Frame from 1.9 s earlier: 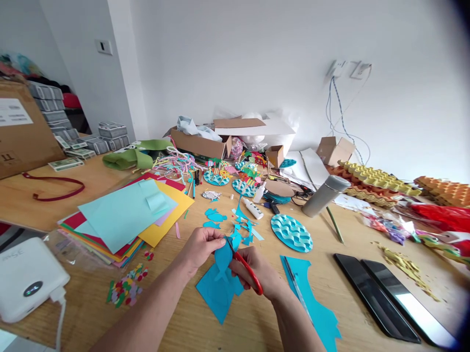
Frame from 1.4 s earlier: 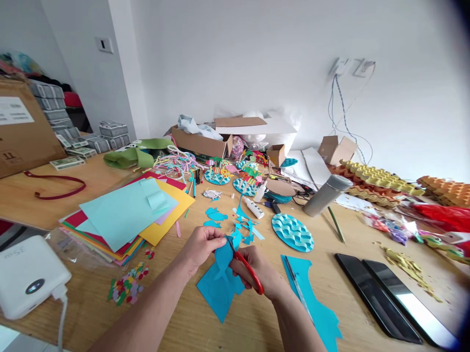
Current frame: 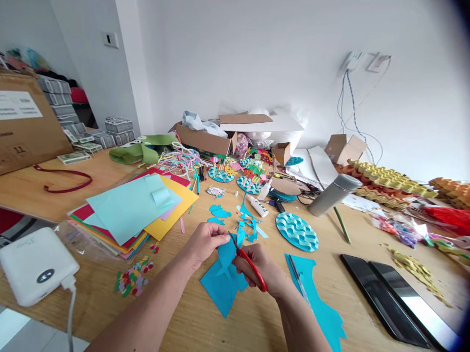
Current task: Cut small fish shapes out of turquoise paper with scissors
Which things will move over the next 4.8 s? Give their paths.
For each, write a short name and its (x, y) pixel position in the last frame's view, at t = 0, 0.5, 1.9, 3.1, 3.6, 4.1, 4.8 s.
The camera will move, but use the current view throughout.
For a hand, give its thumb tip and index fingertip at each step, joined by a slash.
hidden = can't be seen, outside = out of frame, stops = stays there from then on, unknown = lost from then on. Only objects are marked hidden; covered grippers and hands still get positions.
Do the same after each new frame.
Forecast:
red-handled scissors: (247, 259) (248, 261) (271, 238) (268, 240) (247, 239) (233, 258) (233, 260)
larger turquoise paper fish: (228, 253) (228, 255) (225, 229) (238, 243) (224, 215) (214, 211) (215, 214)
left hand: (233, 237)/(229, 241) (234, 238)/(230, 242) (227, 228)/(222, 227) (239, 236)/(242, 238) (231, 225)/(230, 232) (223, 218)/(222, 221) (227, 222)/(225, 231)
right hand: (233, 264)/(239, 272) (235, 262)/(240, 273) (255, 227)/(264, 244) (250, 234)/(254, 245) (229, 224)/(230, 236) (223, 238)/(217, 264) (222, 240)/(216, 264)

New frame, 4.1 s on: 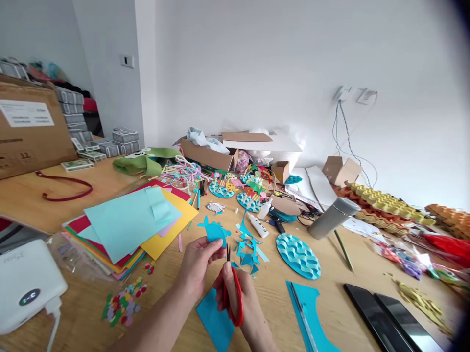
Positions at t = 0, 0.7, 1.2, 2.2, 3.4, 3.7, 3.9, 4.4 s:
left hand: (225, 240)/(223, 243) (228, 245)/(225, 253) stops

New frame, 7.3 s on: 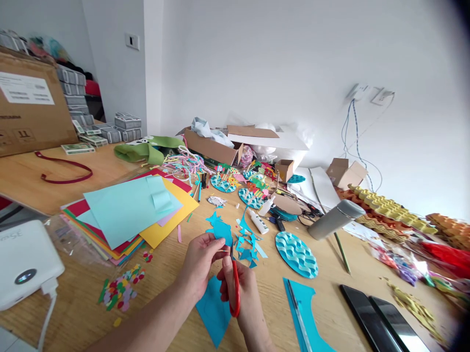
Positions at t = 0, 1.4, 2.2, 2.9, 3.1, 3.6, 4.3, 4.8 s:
red-handled scissors: (234, 278) (242, 289) stops
larger turquoise paper fish: (221, 230) (227, 243) stops
left hand: (228, 238)/(223, 244) (231, 246)/(222, 249) stops
right hand: (225, 254)/(218, 279) (221, 278)/(232, 305) stops

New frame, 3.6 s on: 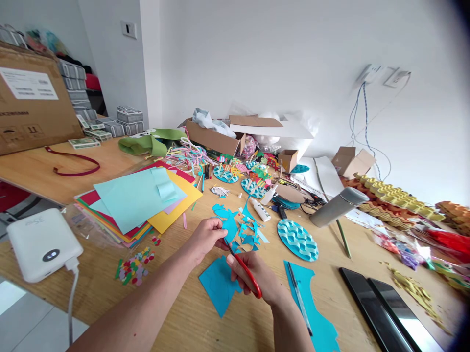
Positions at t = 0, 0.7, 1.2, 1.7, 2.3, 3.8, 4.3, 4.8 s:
red-handled scissors: (244, 268) (244, 268) (244, 269) (245, 269) (245, 268) (268, 249) (279, 248) (261, 252)
larger turquoise paper fish: (230, 228) (230, 228) (230, 228) (230, 228) (230, 228) (234, 240) (222, 224) (214, 227)
left hand: (232, 231)/(222, 233) (232, 232)/(223, 233) (232, 231)/(223, 233) (233, 231)/(223, 233) (233, 231)/(222, 233) (234, 232)/(227, 234) (220, 218)/(217, 220) (212, 218)/(208, 218)
right hand: (223, 257)/(235, 280) (225, 257)/(233, 282) (225, 257)/(234, 283) (224, 257)/(235, 282) (222, 261)/(237, 280) (249, 239)/(249, 240) (265, 229)/(262, 237) (253, 239)/(251, 237)

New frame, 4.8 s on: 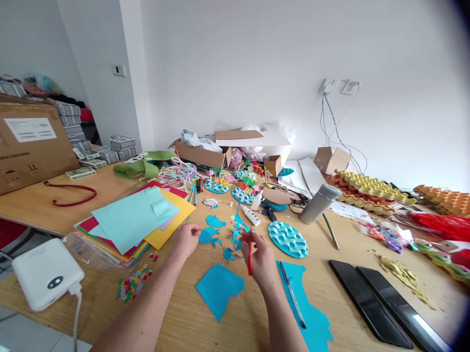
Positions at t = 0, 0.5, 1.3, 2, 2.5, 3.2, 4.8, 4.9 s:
red-handled scissors: (250, 253) (219, 263) (254, 251) stops
larger turquoise paper fish: (207, 237) (190, 212) (199, 221) (204, 227) hidden hidden (212, 237) (212, 237)
left hand: (204, 229)/(200, 229) (193, 217)/(191, 217) (216, 244)/(216, 237) (225, 261)/(223, 242) (223, 246)/(219, 232) (215, 237)/(213, 231) unknown
right hand: (242, 243)/(240, 241) (224, 257)/(220, 255) (252, 241)/(250, 243) stops

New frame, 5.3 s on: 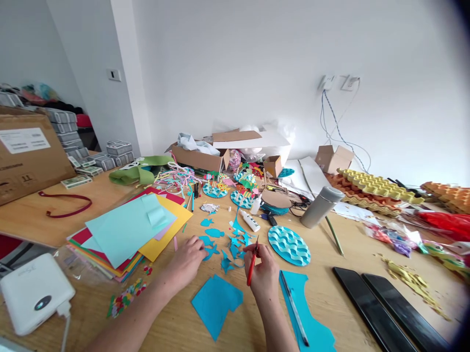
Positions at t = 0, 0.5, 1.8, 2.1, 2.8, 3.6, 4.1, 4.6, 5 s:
larger turquoise paper fish: (209, 252) (209, 252) (209, 252) (209, 252) (193, 258) (199, 263) (197, 258) stops

